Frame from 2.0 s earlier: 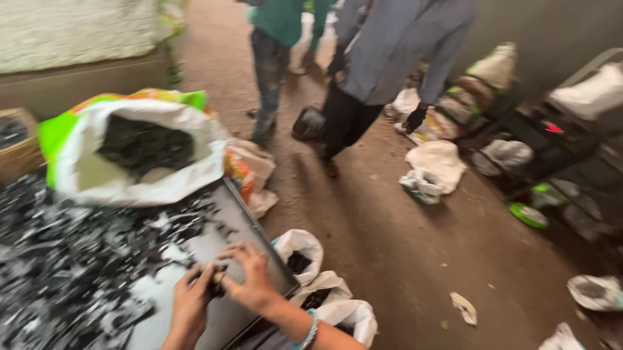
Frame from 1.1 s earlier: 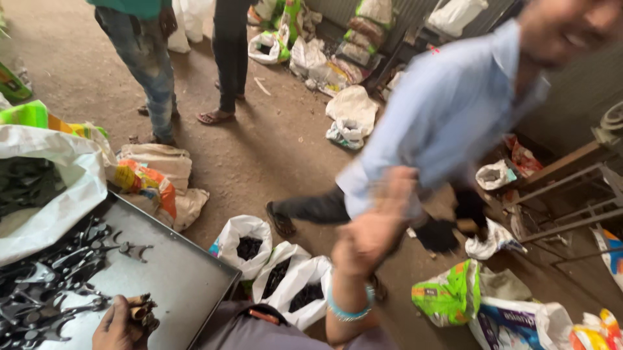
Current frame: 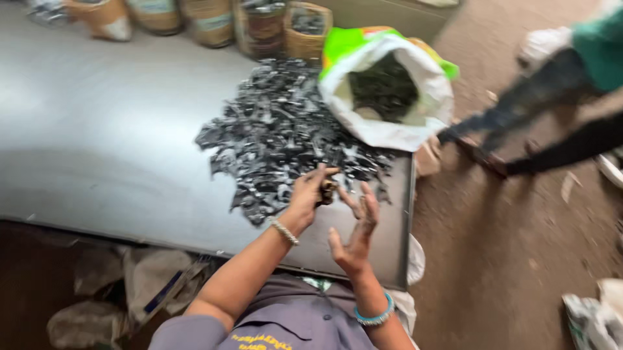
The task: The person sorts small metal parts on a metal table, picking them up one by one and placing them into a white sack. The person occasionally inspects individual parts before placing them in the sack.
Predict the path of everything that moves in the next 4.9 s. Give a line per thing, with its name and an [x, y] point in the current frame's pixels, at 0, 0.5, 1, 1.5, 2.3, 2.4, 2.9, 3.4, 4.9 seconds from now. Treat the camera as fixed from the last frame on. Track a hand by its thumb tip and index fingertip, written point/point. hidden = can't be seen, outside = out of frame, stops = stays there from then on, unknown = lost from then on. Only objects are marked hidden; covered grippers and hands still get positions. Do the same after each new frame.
left hand: [324, 162]/[337, 168] [321, 164]/[337, 171] [286, 153]/[325, 156] [289, 171]/[327, 160] [327, 180]/[342, 186] [328, 180]/[344, 188] [294, 146]/[312, 149] [267, 139]/[291, 137] [271, 124]/[303, 126]
right hand: [333, 230]/[367, 196] [321, 216]/[341, 180] [336, 217]/[350, 182] [321, 211]/[333, 178] [289, 231]/[301, 194] [287, 231]/[295, 197] [354, 204]/[374, 172] [314, 209]/[317, 162] [319, 204]/[326, 157]

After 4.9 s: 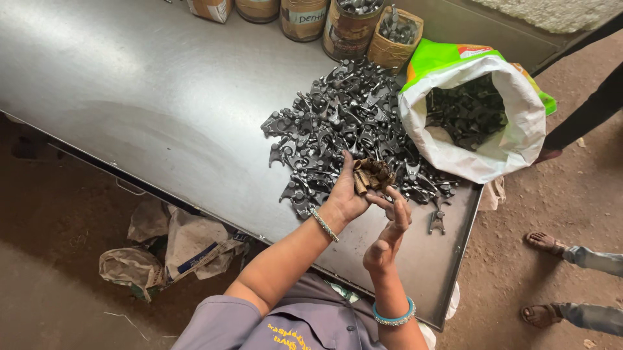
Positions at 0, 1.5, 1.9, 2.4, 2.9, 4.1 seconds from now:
left hand: [343, 146]/[375, 155] [345, 152]/[366, 156] [344, 160]/[375, 170] [368, 185]/[391, 198] [376, 204]/[390, 223] [344, 162]/[373, 178]
right hand: [382, 247]/[399, 199] [354, 252]/[368, 225] [376, 237]/[398, 204] [366, 224]/[382, 195] [373, 240]/[390, 211] [402, 233]/[394, 197]

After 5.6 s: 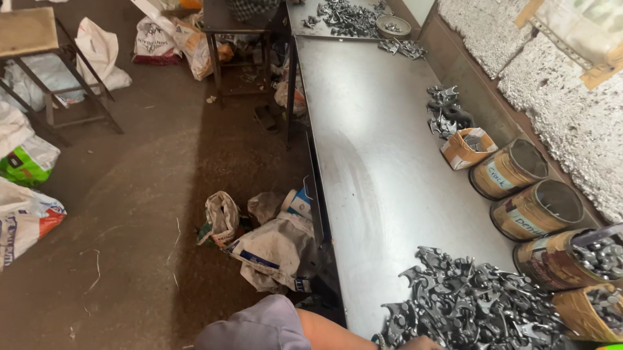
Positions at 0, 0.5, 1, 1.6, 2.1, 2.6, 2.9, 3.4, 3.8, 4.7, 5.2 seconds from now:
left hand: [474, 341]/outside outside outside outside outside outside outside outside outside outside [406, 340]/[417, 314]
right hand: [426, 314]/[444, 306] [433, 329]/[454, 323] [429, 346]/[457, 342] outside outside outside outside outside outside outside outside

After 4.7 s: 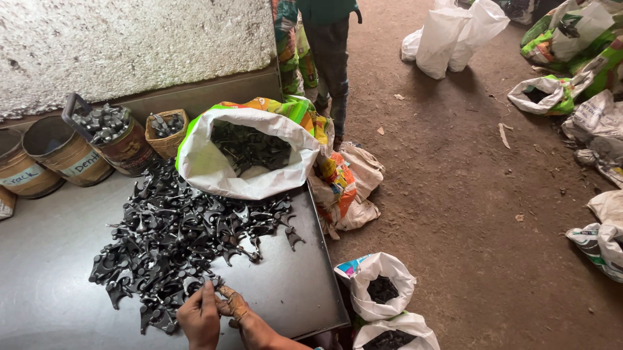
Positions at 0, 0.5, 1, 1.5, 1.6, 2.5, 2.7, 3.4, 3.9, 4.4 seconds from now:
dark metal fork part: hidden hidden hidden [263, 287] [267, 283] [280, 292] [274, 299] [259, 307] [321, 290] outside
left hand: [210, 277]/[222, 291] [177, 295]/[153, 282] [185, 335]/[147, 276] [236, 315]/[202, 276] [244, 310]/[209, 275] [252, 304]/[244, 286] [259, 302]/[256, 295] [245, 325]/[240, 322] [232, 301]/[224, 285] [222, 268]/[207, 271]
right hand: [226, 309]/[207, 303] [228, 308]/[230, 287] [223, 316]/[213, 270] [263, 298]/[259, 278] [264, 298]/[265, 273] [287, 291]/[285, 280] [289, 293]/[285, 287] [273, 311]/[273, 293] [323, 290]/[328, 278] outside

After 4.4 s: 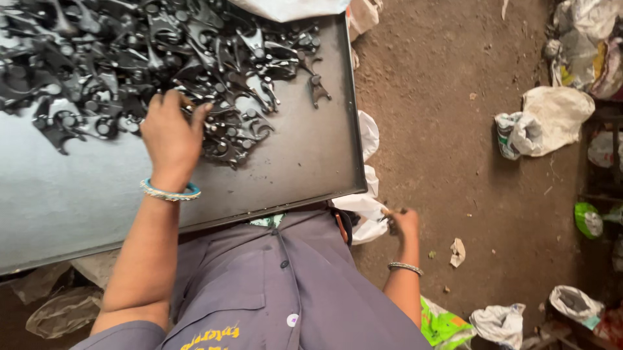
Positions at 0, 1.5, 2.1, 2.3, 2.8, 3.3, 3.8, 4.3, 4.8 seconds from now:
dark metal fork part: hidden [256, 146] [266, 159] [266, 159] hidden hidden hidden hidden hidden
dark metal fork part: hidden hidden hidden hidden [258, 125] [274, 125] [277, 166] [299, 151] hidden
left hand: [208, 105]/[185, 105] [231, 139]/[231, 138] [254, 166]/[247, 159] [252, 169]/[242, 157] [243, 171]/[221, 158] [237, 165]/[218, 140] [238, 159]/[218, 138] [236, 162]/[221, 140] [234, 168]/[217, 143]
right hand: [377, 204]/[388, 209] [268, 154]/[274, 129] [279, 159]/[279, 144] [277, 170]/[280, 148] [281, 141]/[283, 126] [274, 135]/[274, 115] [281, 175]/[283, 153] [312, 148]/[307, 146] [291, 105]/[291, 91]

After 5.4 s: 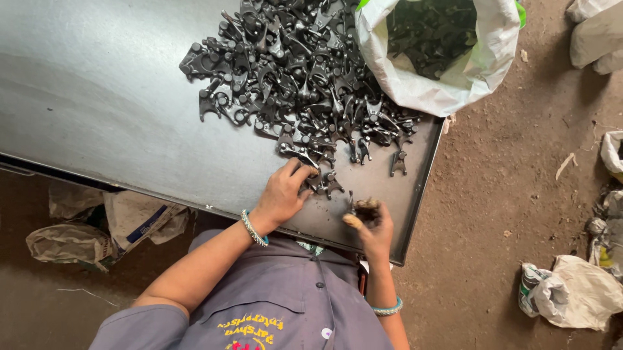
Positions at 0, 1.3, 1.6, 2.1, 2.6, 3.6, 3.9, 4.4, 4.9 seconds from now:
dark metal fork part: [332, 184] [349, 202] [359, 205] hidden hidden hidden hidden hidden hidden
dark metal fork part: hidden [320, 192] [323, 193] [324, 191] [331, 193] [335, 206] hidden hidden hidden
left hand: [311, 194]/[314, 173] [316, 202]/[319, 175] [319, 204]/[323, 179] [311, 201]/[315, 174] [318, 203]/[319, 178] [319, 203]/[314, 186] [293, 172]/[290, 150] [292, 171]/[285, 115] [291, 174]/[286, 117]
right hand: [348, 214]/[360, 205] [343, 210]/[359, 197] [356, 217]/[367, 203] [371, 185]/[390, 162] [347, 202]/[355, 195] [336, 212]/[337, 204] [352, 162]/[368, 141] [307, 190]/[323, 165] [312, 187]/[318, 170]

